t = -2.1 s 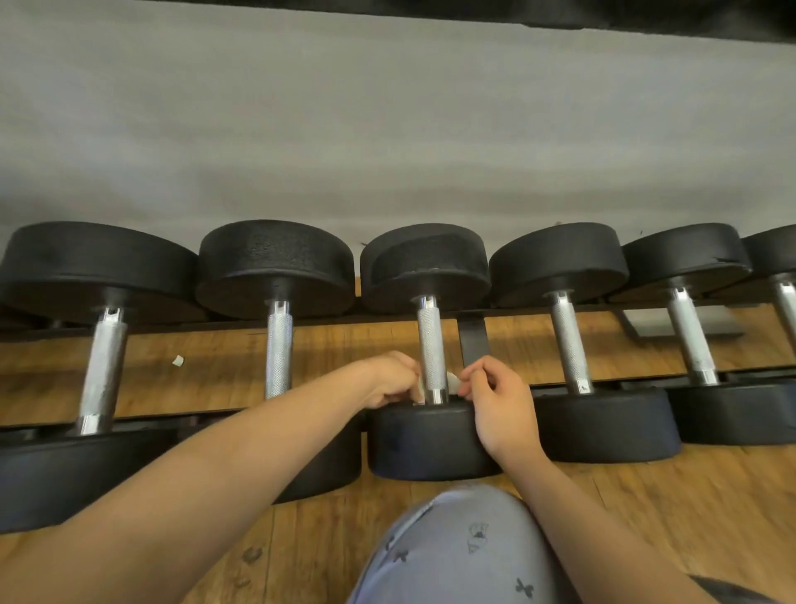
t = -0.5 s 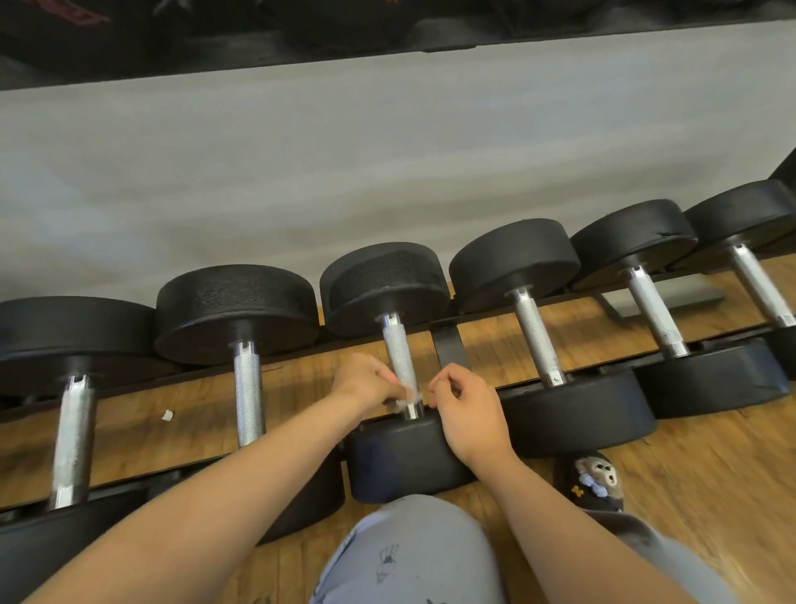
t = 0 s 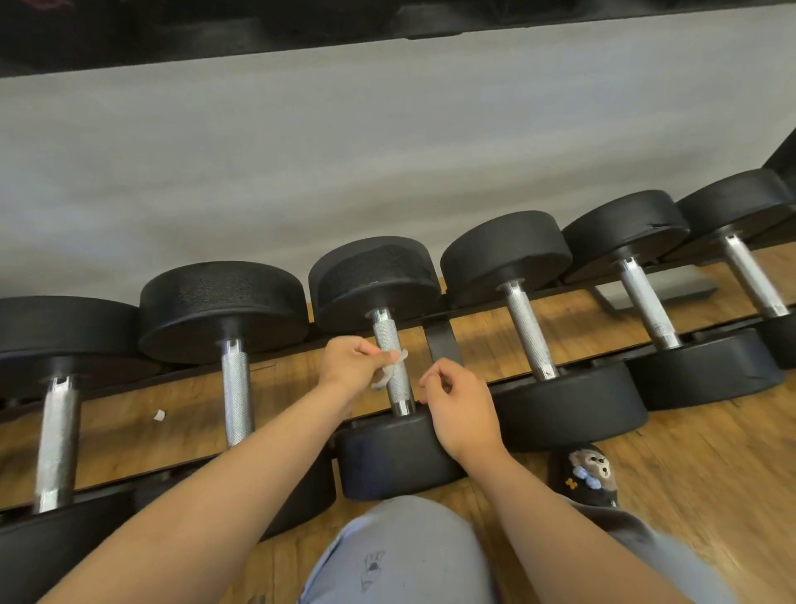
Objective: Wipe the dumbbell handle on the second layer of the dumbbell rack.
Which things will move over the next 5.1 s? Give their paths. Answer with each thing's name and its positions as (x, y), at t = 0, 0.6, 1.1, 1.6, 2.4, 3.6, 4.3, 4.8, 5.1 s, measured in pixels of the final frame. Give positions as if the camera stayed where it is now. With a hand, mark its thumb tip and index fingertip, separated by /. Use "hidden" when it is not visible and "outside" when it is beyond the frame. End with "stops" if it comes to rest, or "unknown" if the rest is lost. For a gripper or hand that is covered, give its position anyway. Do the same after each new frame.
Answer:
small white wipe: (389, 367) (380, 377) (375, 332) (388, 312) (395, 370) (396, 397) (548, 340) (587, 347) (574, 305)
left hand: (399, 356)/(387, 363) (386, 364)/(380, 358) (382, 324)/(374, 321) (390, 311)/(380, 316) (397, 365)/(391, 367) (402, 393)/(400, 392) (557, 343)/(536, 321) (518, 342)/(527, 337) (530, 351)/(537, 353)
right hand: (430, 373)/(421, 387) (429, 375)/(421, 388) (429, 373)/(421, 387) (431, 374)/(421, 387) (430, 374)/(421, 388) (416, 384)/(413, 380) (557, 358)/(546, 313) (583, 343)/(589, 342) (573, 302)/(580, 305)

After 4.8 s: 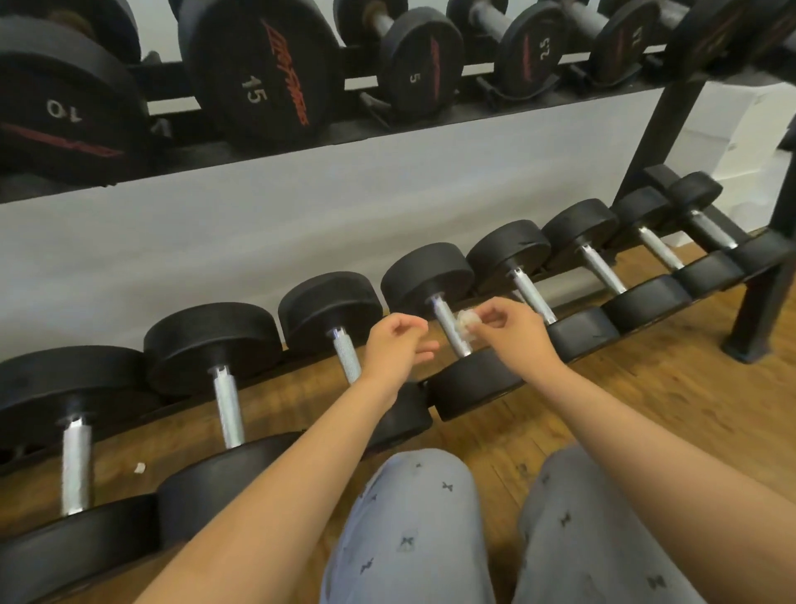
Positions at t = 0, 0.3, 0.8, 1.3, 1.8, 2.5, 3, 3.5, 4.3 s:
small white wipe: (466, 323) (470, 303) (446, 302) (444, 302) (437, 269) (469, 290) (450, 310) stops
left hand: (424, 326)/(431, 322) (445, 339)/(450, 340) (461, 332)/(466, 350) (453, 337)/(461, 349) stops
right hand: (465, 321)/(467, 319) (469, 301)/(473, 302) (447, 299)/(445, 298) (445, 299)/(442, 298) (436, 280)/(437, 273) (470, 293)/(472, 290) (449, 308)/(446, 311) (448, 308)/(446, 307) (450, 308)/(447, 314)

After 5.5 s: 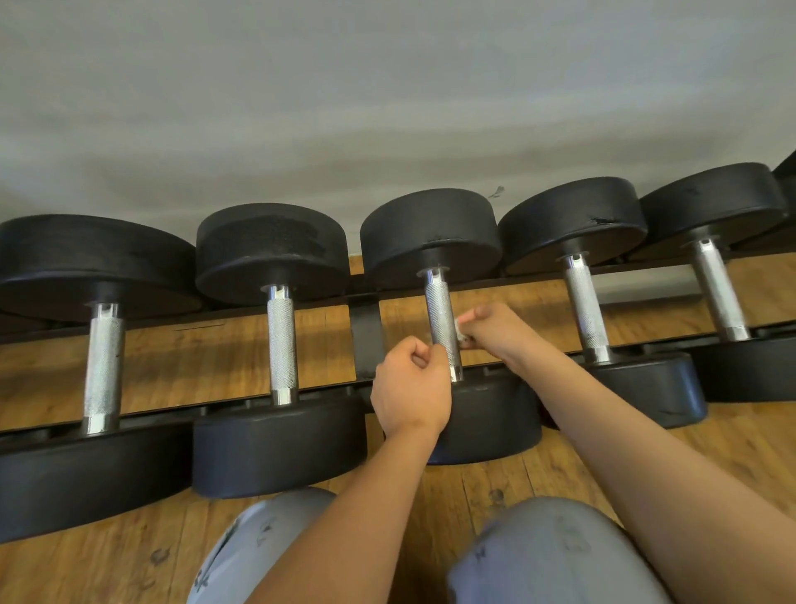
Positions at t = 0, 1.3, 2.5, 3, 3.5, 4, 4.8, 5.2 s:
small white wipe: (460, 331) (461, 340) (465, 365) (466, 365) (462, 363) (465, 363) (454, 365) (456, 352)
right hand: (458, 326)/(449, 328) (461, 339)/(457, 333) (461, 368)/(461, 355) (462, 365)/(460, 353) (459, 364)/(457, 351) (461, 360)/(461, 355) (454, 368)/(453, 355) (446, 357)/(448, 349)

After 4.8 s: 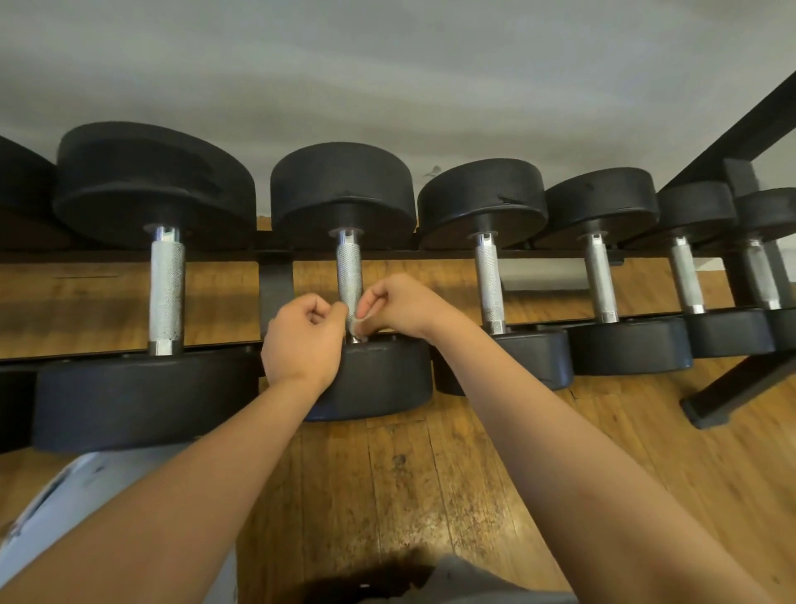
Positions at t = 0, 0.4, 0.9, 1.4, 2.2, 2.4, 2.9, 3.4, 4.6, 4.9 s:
small white wipe: (356, 328) (360, 315) (351, 330) (359, 299) (358, 270) (355, 251) (353, 245) (348, 248) (341, 326) (346, 322)
left hand: (338, 301)/(340, 322) (337, 299)/(339, 323) (337, 301)/(339, 324) (337, 301)/(340, 324) (341, 306)/(342, 325) (340, 304)/(341, 325) (341, 303)/(339, 323) (344, 303)/(340, 324) (337, 325)/(336, 326) (345, 320)/(344, 318)
right hand: (356, 331)/(356, 318) (350, 320)/(351, 311) (351, 330)/(349, 326) (356, 293)/(355, 294) (351, 282)/(350, 272) (349, 256)/(347, 248) (351, 250)/(346, 241) (351, 250)/(344, 239) (405, 306)/(389, 313) (405, 300)/(387, 322)

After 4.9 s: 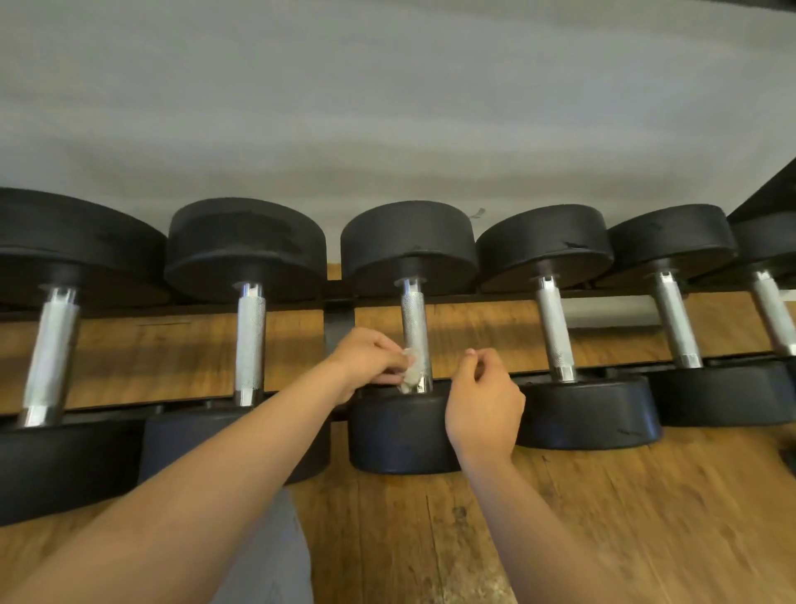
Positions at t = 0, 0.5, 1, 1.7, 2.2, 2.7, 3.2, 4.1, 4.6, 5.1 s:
small white wipe: (412, 370) (415, 384) (412, 383) (410, 356) (405, 363) (402, 338) (408, 349) (405, 287) (410, 371) (409, 376)
left hand: (410, 368)/(409, 366) (412, 384)/(410, 383) (409, 388)/(408, 385) (412, 358)/(408, 350) (411, 357)/(408, 350) (409, 334)/(403, 329) (417, 347)/(412, 341) (413, 294)/(405, 295) (421, 367)/(411, 368) (416, 382)/(408, 384)
right hand: (475, 350)/(457, 371) (471, 350)/(456, 370) (471, 351)/(454, 371) (474, 351)/(458, 373) (473, 351)/(457, 373) (471, 352)/(456, 377) (473, 353)/(457, 382) (471, 353)/(455, 382) (474, 352)/(457, 382) (458, 371)/(450, 374)

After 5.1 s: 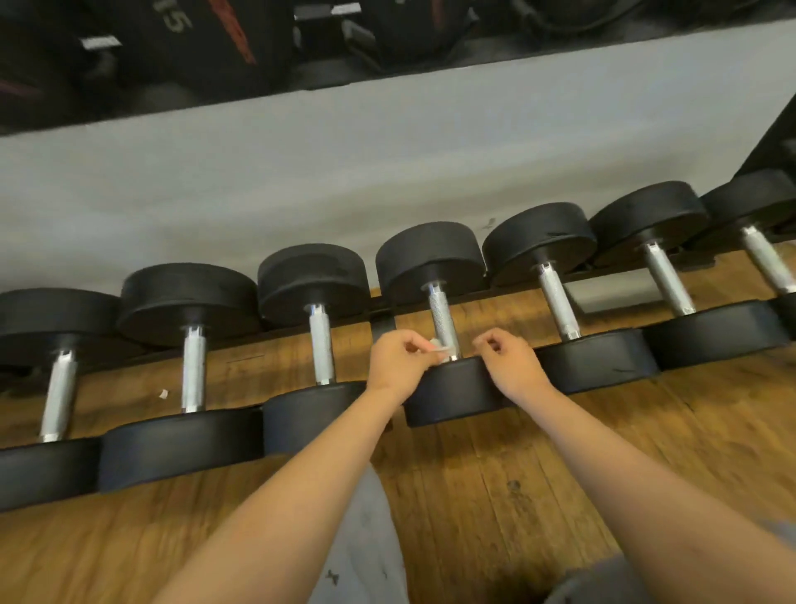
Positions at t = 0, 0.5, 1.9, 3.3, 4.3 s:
small white wipe: (439, 349) (453, 368) (461, 351) (610, 364) (553, 227)
left hand: (445, 354)/(439, 354) (459, 363)/(451, 358) (468, 361)/(460, 344) (565, 327)/(570, 338) (561, 325)/(567, 336)
right hand: (478, 343)/(472, 347) (499, 385)/(488, 354) (455, 371)/(452, 328) (619, 370)/(619, 364) (565, 222)/(560, 220)

